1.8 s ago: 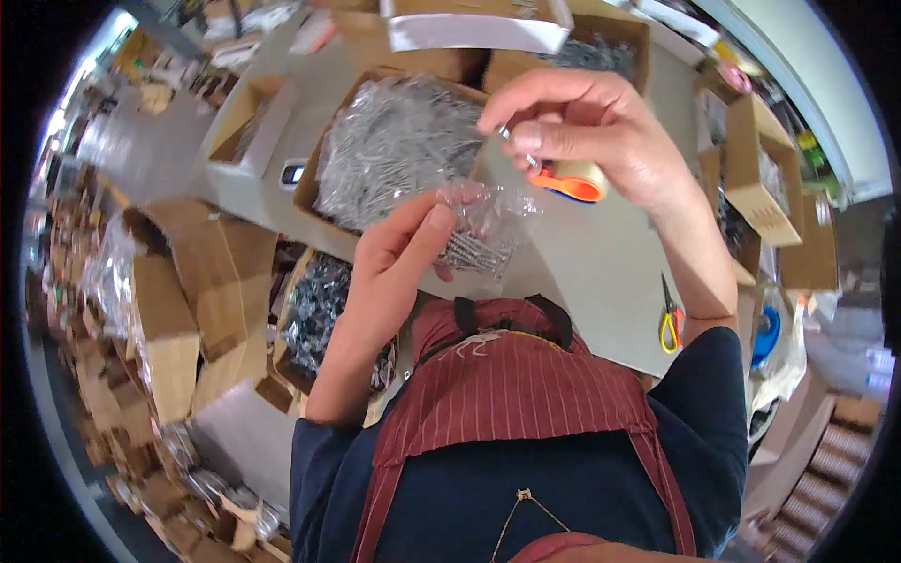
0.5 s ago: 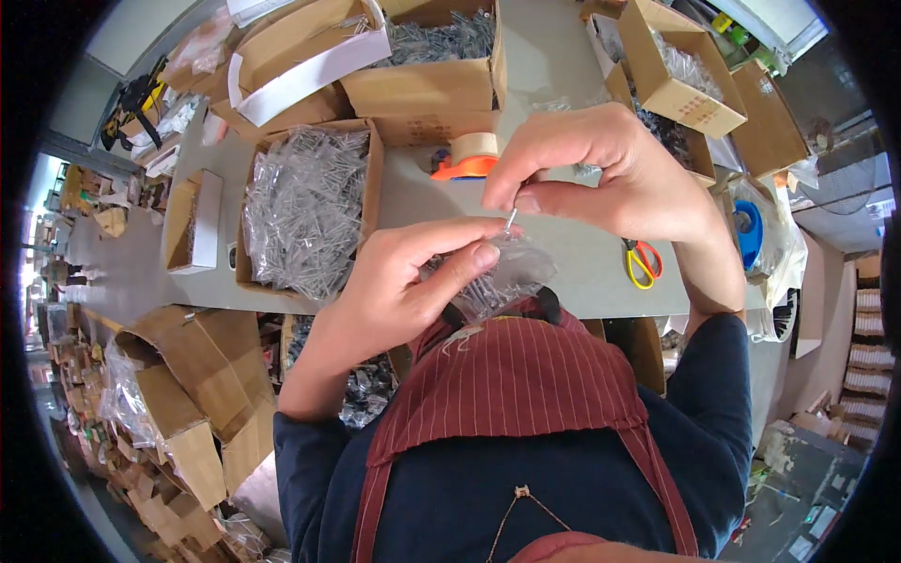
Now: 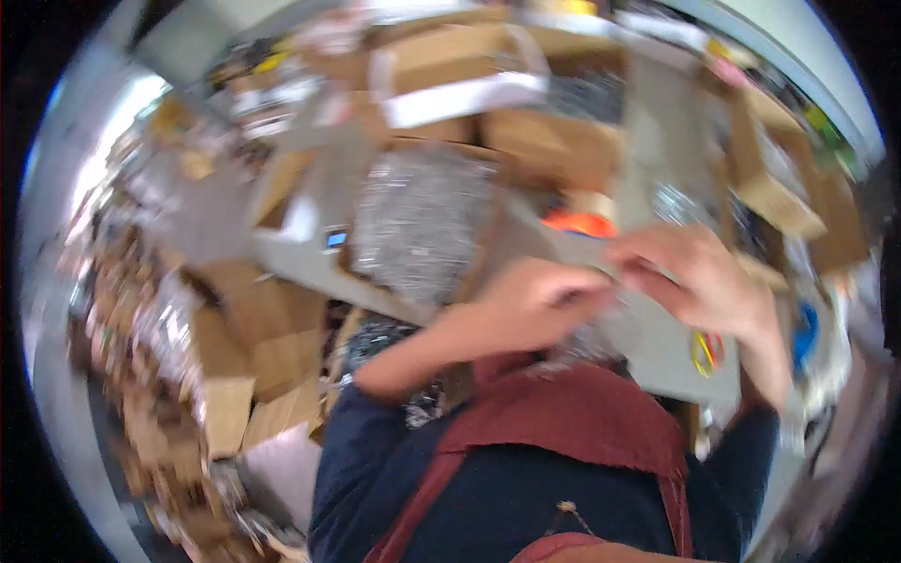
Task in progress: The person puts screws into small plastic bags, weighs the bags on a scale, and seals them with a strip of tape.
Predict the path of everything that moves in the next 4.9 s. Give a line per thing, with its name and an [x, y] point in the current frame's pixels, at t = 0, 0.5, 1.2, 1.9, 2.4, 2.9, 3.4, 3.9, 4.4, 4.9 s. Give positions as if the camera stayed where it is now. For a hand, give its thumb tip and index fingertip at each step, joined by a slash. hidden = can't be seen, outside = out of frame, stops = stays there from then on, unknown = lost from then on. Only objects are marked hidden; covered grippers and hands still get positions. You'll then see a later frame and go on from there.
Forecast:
small clear bag of screws: [584, 335] [598, 299] hidden hidden hidden hidden hidden hidden hidden hidden
small clear bag of screws: hidden [665, 252] [700, 250] [666, 282] [640, 276] [641, 273] [643, 271] [645, 271] [643, 274] [643, 279]
left hand: [600, 308]/[604, 297] [600, 270]/[604, 261] [570, 262]/[577, 212] [641, 306]/[635, 270] [617, 299]/[616, 264] [613, 293]/[618, 263] [612, 295]/[621, 261] [608, 292]/[619, 262] [622, 293]/[620, 265] [620, 291]/[620, 266]
right hand: [639, 275]/[618, 257] [628, 259]/[617, 239] [686, 243]/[688, 240] [697, 268]/[694, 265] [673, 278]/[672, 258] [657, 298]/[670, 260] [664, 294]/[676, 257] [668, 304]/[680, 261] [652, 308]/[666, 266] [637, 306]/[645, 276]

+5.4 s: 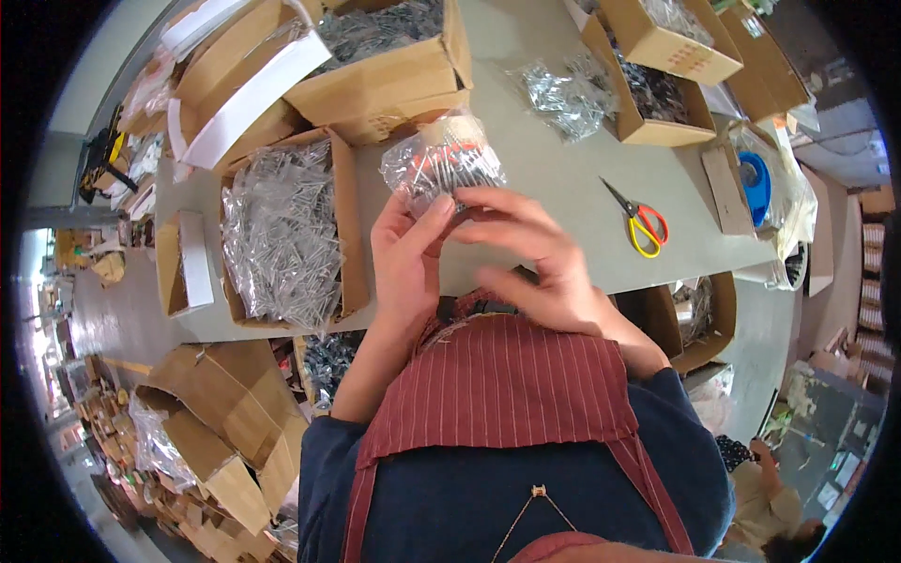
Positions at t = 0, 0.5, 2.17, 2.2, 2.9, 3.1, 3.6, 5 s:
small clear bag of screws: [443, 166] [436, 174] [417, 107] [417, 107] [419, 107] [419, 107] [463, 131] [480, 271]
left hand: [452, 206]/[444, 168] [436, 211]/[433, 172] [421, 133]/[416, 102] [421, 133]/[416, 101] [420, 132]/[412, 105] [423, 140]/[404, 111] [515, 216]/[459, 148] [492, 218]/[501, 193]
right hand: [493, 276]/[468, 228] [535, 213]/[521, 176] [448, 264]/[455, 233] [448, 264]/[455, 234] [450, 263]/[454, 247] [465, 273]/[463, 260] [483, 148]/[506, 105] [568, 238]/[565, 207]

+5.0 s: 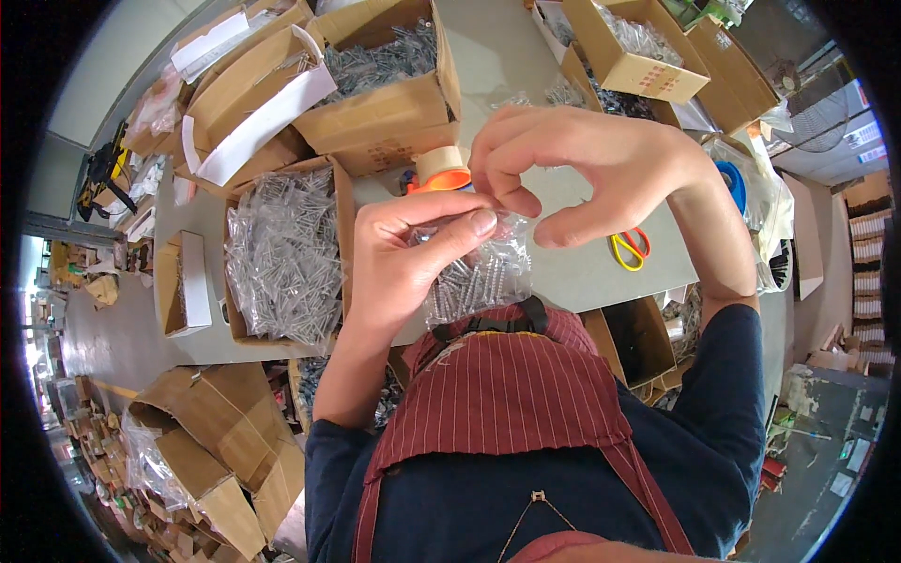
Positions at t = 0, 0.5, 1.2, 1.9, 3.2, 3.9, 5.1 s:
small clear bag of screws: [476, 267] [474, 270] [468, 246] [460, 242] [449, 237] [297, 259] [232, 278]
left hand: [485, 221]/[492, 201] [484, 224]/[492, 209] [447, 206]/[453, 185] [456, 213]/[447, 201] [455, 216]/[456, 198] [251, 247]/[256, 235] [196, 280]/[191, 271]
right hand: [550, 235]/[546, 208] [542, 222]/[528, 194] [493, 188]/[505, 144] [504, 198]/[495, 178] [499, 200]/[494, 181] [534, 171]/[528, 183] [589, 207]/[594, 208]

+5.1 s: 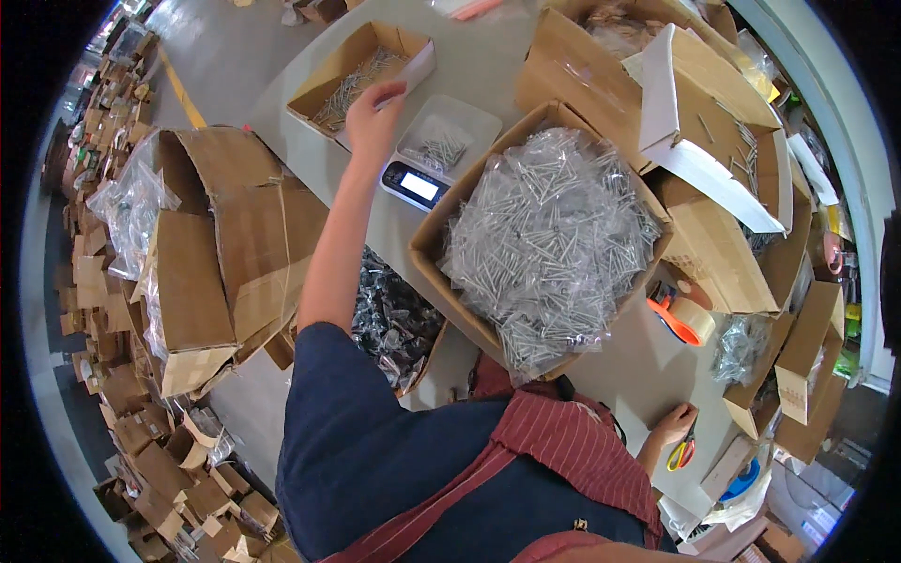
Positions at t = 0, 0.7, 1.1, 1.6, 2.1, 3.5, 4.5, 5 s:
small clear bag of screws: [436, 146] [447, 148] [411, 99] [614, 253] hidden hidden hidden hidden
small clear bag of screws: hidden hidden hidden hidden hidden [679, 425] [689, 441] [684, 442]
left hand: [396, 101]/[399, 86] [439, 144]/[421, 119] [393, 94]/[382, 74] [580, 306]/[610, 289] [606, 400]/[622, 402] [666, 428]/[677, 397] [677, 430]/[684, 414] [676, 425]/[683, 415]
right hand: [687, 403]/[687, 404] [685, 408]/[687, 407] [681, 403]/[678, 405] [707, 396]/[720, 389] [706, 343]/[728, 335] [691, 434]/[687, 431] [689, 456]/[696, 442] [701, 456]/[694, 449]

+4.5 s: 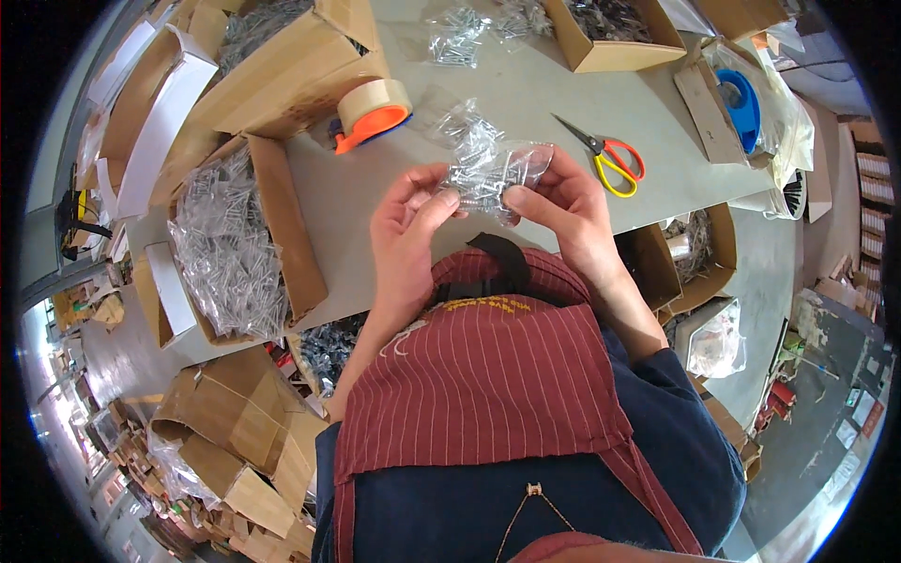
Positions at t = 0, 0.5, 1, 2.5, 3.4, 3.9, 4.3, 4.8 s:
small clear bag of screws: [497, 179] [488, 190] [485, 184] [465, 178] [472, 180] [473, 182] [465, 192] [450, 195]
left hand: [448, 198]/[451, 171] [440, 197]/[448, 174] [436, 196]/[443, 176] [428, 208]/[436, 178] [436, 217]/[442, 183] [439, 216]/[441, 181] [451, 220]/[445, 190] [439, 215]/[434, 192]
right hand: [516, 193]/[511, 167] [537, 170]/[517, 176] [527, 161]/[512, 178] [541, 195]/[525, 141] [481, 201]/[480, 149] [489, 212]/[490, 146] [488, 220]/[486, 153] [475, 224]/[473, 153]

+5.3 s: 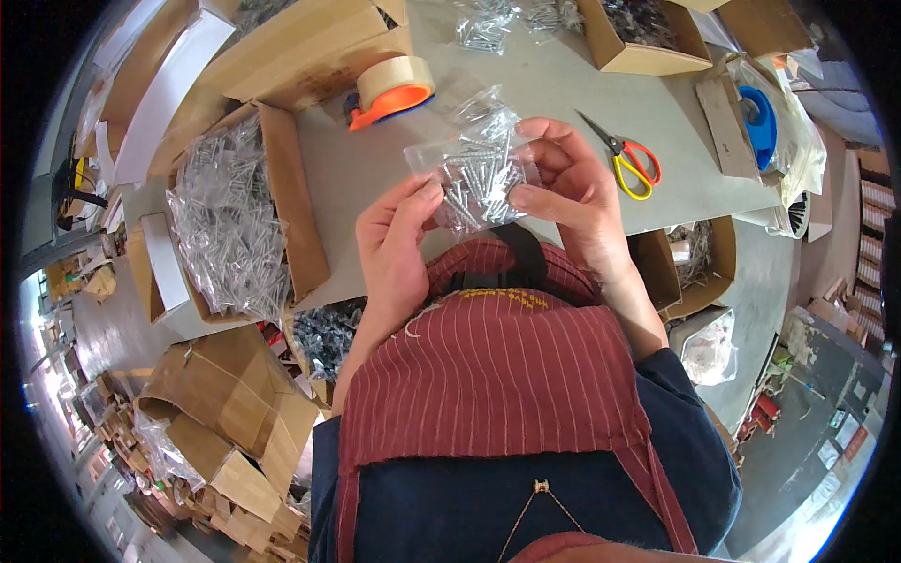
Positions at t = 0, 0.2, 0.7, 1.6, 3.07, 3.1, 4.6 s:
small clear bag of screws: [474, 183] [474, 181] [477, 179] [498, 196] [492, 166] [488, 166] [455, 192]
red and yellow scissors: [622, 152] [622, 152] [622, 152] [622, 152] [622, 152] [622, 152] [595, 198]
left hand: [426, 192]/[441, 171] [426, 189]/[443, 170] [445, 191]/[453, 170] [423, 176]/[438, 157] [470, 152]/[493, 148] [481, 159]/[496, 152] [426, 188]/[440, 158]
right hand: [518, 196]/[521, 129] [520, 197]/[524, 128] [520, 200]/[525, 129] [520, 221]/[513, 202] [572, 110]/[557, 119] [582, 111]/[570, 117] [578, 221]/[592, 205]

